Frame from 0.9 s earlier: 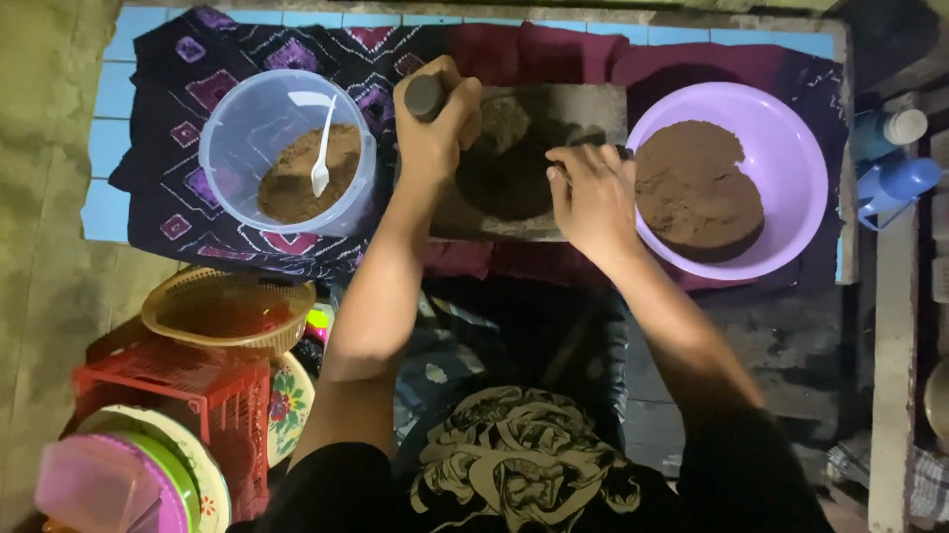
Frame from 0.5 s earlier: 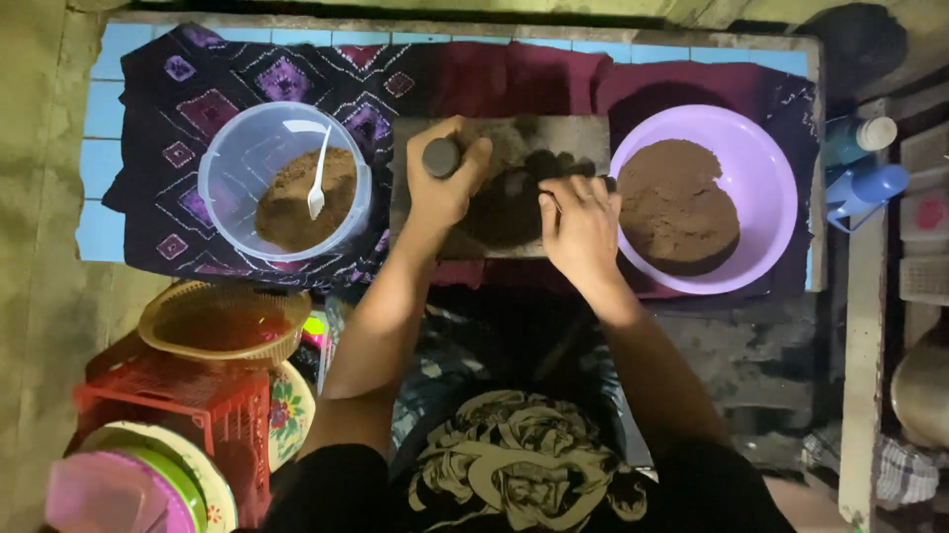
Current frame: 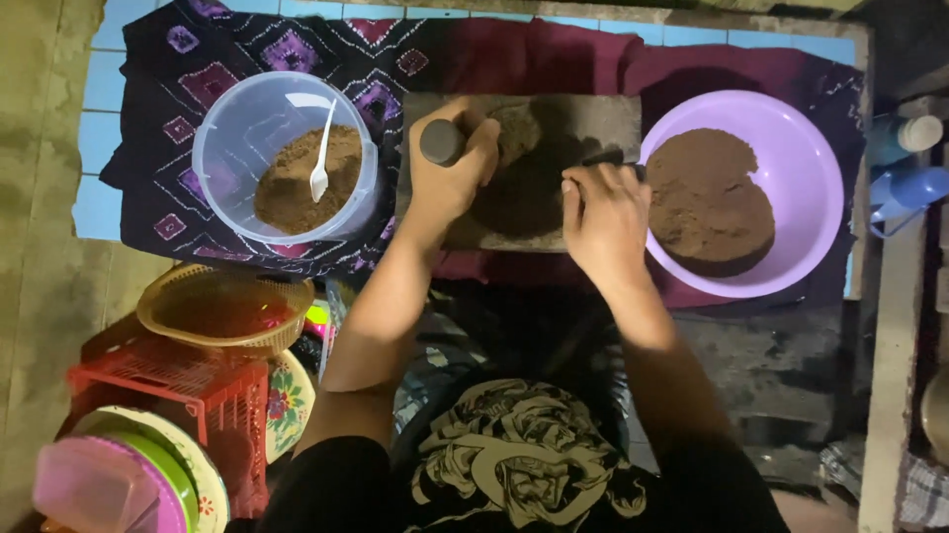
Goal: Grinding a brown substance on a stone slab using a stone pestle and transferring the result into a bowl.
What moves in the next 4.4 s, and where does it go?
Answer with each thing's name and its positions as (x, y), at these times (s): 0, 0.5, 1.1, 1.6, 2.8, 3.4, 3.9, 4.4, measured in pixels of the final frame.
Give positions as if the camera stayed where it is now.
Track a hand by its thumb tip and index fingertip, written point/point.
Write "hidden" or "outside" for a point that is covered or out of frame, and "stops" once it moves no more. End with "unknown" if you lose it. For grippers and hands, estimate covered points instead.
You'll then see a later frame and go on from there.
dark stone pestle: (445, 145) (425, 174) (409, 240) (427, 224) (438, 184) (444, 180) (455, 190) (405, 121)
metal spoon with dark handle: (596, 169) (601, 172) (602, 168) (600, 173) (597, 169) (593, 171) (582, 162) (577, 151)
left hand: (499, 119)/(488, 159) (476, 145)/(447, 183) (460, 202)/(445, 238) (460, 188)/(451, 230) (480, 145)/(471, 191) (490, 150)/(479, 187) (507, 158)/(497, 202) (453, 99)/(436, 121)
right hand: (567, 186)/(566, 183) (585, 180)/(581, 173) (579, 179)/(579, 183) (579, 179)/(573, 182) (577, 180)/(565, 174) (576, 179)/(568, 173) (579, 178)/(575, 183) (568, 145)/(555, 136)

